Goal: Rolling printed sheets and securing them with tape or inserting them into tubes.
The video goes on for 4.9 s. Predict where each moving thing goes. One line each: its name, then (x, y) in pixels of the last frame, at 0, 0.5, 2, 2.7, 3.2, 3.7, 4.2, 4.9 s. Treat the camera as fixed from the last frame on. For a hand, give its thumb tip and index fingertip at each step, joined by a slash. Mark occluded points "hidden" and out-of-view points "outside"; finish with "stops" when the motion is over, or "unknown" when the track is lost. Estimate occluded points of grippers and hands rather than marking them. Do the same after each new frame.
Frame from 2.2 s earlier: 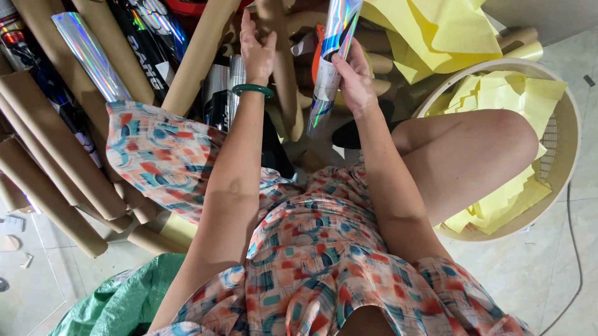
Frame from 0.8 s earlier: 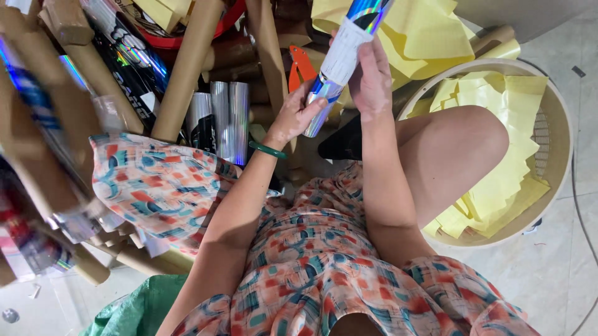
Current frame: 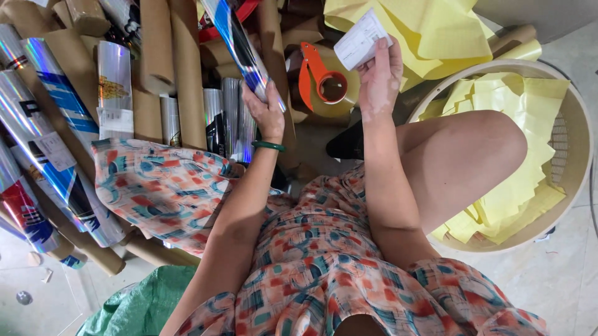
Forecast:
holographic printed roll with blue graphics: (234, 37) (257, 43) stops
white shipping label: (362, 40) (287, 67) (292, 62) (285, 63) (265, 66) (252, 76) (268, 89) (278, 90)
brown cardboard tube: (274, 65) (274, 65) (274, 65) (274, 65) (274, 65) (274, 65) (274, 65) (285, 98)
left hand: (272, 83)/(247, 75) (287, 71)/(273, 50) (302, 73)/(299, 70) (295, 73)/(293, 73) (256, 59)/(256, 58) (263, 63)/(264, 61) (279, 105)/(274, 93) (296, 113)/(272, 94)
right hand: (383, 42)/(377, 36) (313, 63)/(313, 57) (310, 70)/(310, 72) (305, 72)/(306, 68) (344, 50)/(344, 53) (344, 49)/(335, 41) (298, 85)/(297, 82) (296, 85)/(303, 79)

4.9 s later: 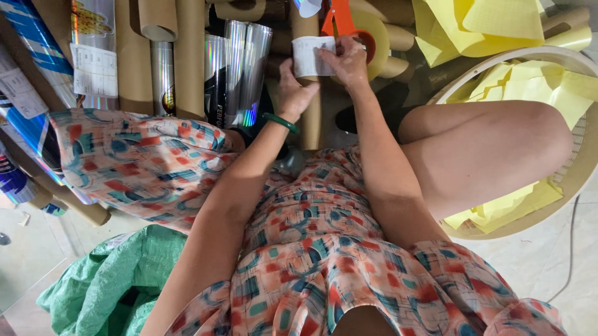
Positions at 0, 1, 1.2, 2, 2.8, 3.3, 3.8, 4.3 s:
holographic printed roll with blue graphics: (306, 6) (306, 6) (306, 6) (322, 19) (323, 22) (364, 19) (331, 5) (311, 7)
white shipping label: (313, 56) (348, 67) (353, 69) (305, 62) stops
brown cardboard tube: (307, 65) (350, 67) (355, 65) (300, 91) stops
left hand: (315, 83)/(292, 58) (345, 68)/(345, 69) (333, 49)/(328, 61) (340, 92)/(330, 69) (327, 24)/outside (354, 30)/(357, 4) outside outside
right hand: (321, 51)/(329, 45) (359, 47)/(352, 30) (360, 47)/(364, 26) (343, 47)/(336, 25) (335, 31)/outside outside (328, 70)/(334, 54) (337, 71)/(344, 67)

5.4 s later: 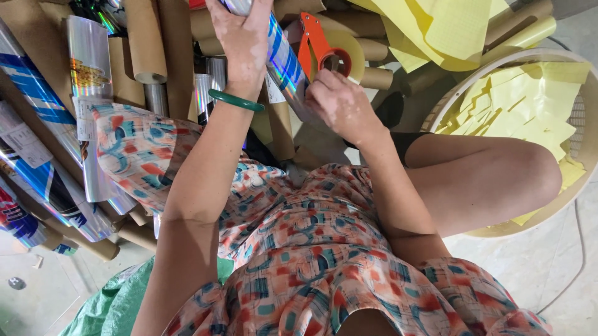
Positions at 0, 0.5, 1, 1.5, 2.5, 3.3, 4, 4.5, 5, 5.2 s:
holographic printed roll with blue graphics: (269, 42) (265, 30) (279, 14) outside (262, 61) (248, 98) (248, 107) (239, 119) (233, 123) (239, 119)
yellow grid-printed paper sheet: (439, 23) (439, 23) outside outside (157, 152) (225, 143) (242, 134) (253, 166) (262, 160) (264, 145)
bunch of yellow paper sheets: (420, 42) (420, 42) (420, 42) (420, 42) (420, 42) (420, 42) outside outside outside outside
left hand: outside (272, 9)/outside (292, 4)/outside outside (282, 88)/(260, 40) (282, 115)/(266, 67) (272, 124)/(248, 76) (260, 138)/(241, 87) (260, 133)/(235, 89) (263, 134)/(240, 89)
right hand: (309, 104)/(314, 96) (346, 50)/(353, 40) (417, 15)/outside outside (309, 95)/(302, 96) (250, 21)/(245, 6) outside outside outside/(378, 9) outside/(388, 18)

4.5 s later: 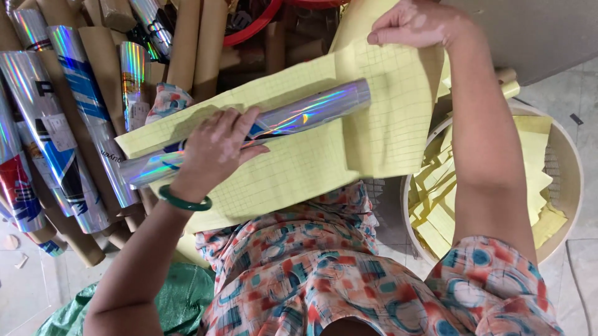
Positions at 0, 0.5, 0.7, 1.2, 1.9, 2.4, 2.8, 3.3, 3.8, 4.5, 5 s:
holographic printed roll with blue graphics: (248, 133) (242, 135) (247, 133) (252, 114) (246, 123) (287, 91) (328, 56) (319, 52) (306, 54) (293, 60) (313, 106)
yellow grid-printed paper sheet: (266, 145) (266, 155) (267, 142) (274, 144) (270, 143) (259, 140) (255, 139) (247, 130) (256, 122) (256, 122) (277, 96)
bunch of yellow paper sheets: (392, 42) (377, 40) (379, 37) (391, 40) (386, 35) (365, 32) (359, 14) (379, 28) (380, 23) (413, 45) (403, 37)
left hand: (264, 151)/(253, 104) (265, 147)/(247, 106) (268, 148)/(251, 107) (275, 135)/(255, 97) (265, 137)/(247, 108) (291, 119)/(277, 85) (325, 76)/(313, 46) (335, 64)/(310, 52) (325, 59)/(307, 51) (315, 45)/(297, 36) (318, 132)/(302, 93)
right hand: (370, 39)/(371, 35) (379, 45)/(374, 53) (383, 42)/(383, 60) (383, 53)/(388, 57) (382, 46)/(382, 53) (401, 54)/(394, 33) (380, 44)/(373, 22) (375, 52)/(377, 54) (366, 80)/(370, 58) (424, 85)/(428, 75) (390, 73)/(392, 59)

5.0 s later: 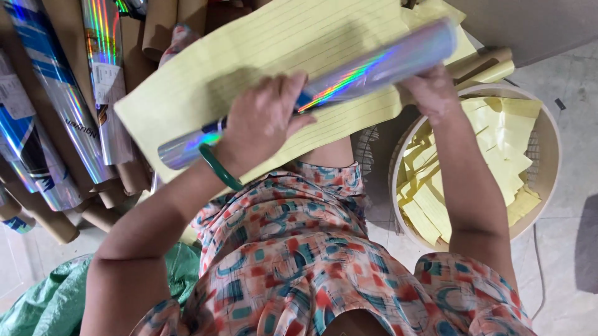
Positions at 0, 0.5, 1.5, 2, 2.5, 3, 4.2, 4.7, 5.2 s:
holographic printed roll with blue graphics: (308, 95) (299, 112) (295, 117) (294, 111) hidden hidden hidden hidden hidden
yellow grid-printed paper sheet: (276, 84) (267, 89) (257, 82) (245, 84) (255, 94) (272, 101) (252, 14) (288, 39) outside
left hand: (311, 124)/(298, 79) (298, 118)/(306, 85) (296, 132)/(308, 94) (290, 127)/(288, 90) (269, 105)/(280, 67) (276, 119)/(261, 91) unknown
right hand: (392, 68)/(396, 53) (413, 66)/(408, 58) (343, 110)/(347, 105) (331, 103)/(333, 105) (321, 80)/(325, 61) (317, 113)/(320, 77) (367, 17)/(376, 13) (288, 44)/outside (316, 62)/(349, 10)

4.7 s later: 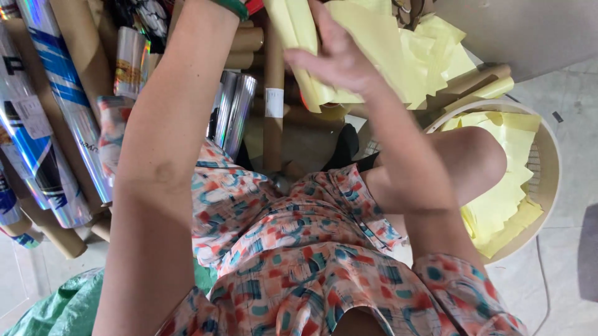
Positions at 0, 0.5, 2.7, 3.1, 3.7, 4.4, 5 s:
white shipping label: (274, 103) (274, 103) (292, 111) (292, 114) hidden hidden hidden
brown cardboard tube: (274, 101) (274, 101) (299, 87) (295, 93) (296, 98) (288, 96) (302, 104)
yellow grid-printed paper sheet: (294, 37) outside hidden hidden (309, 63) (289, 82) (308, 93)
right hand: (292, 50)/outside (319, 63)/(349, 14) (299, 93)/(309, 68) (293, 100)/(301, 64) (295, 124)/(298, 101) (316, 79)/(304, 63) (319, 102)/(337, 61)

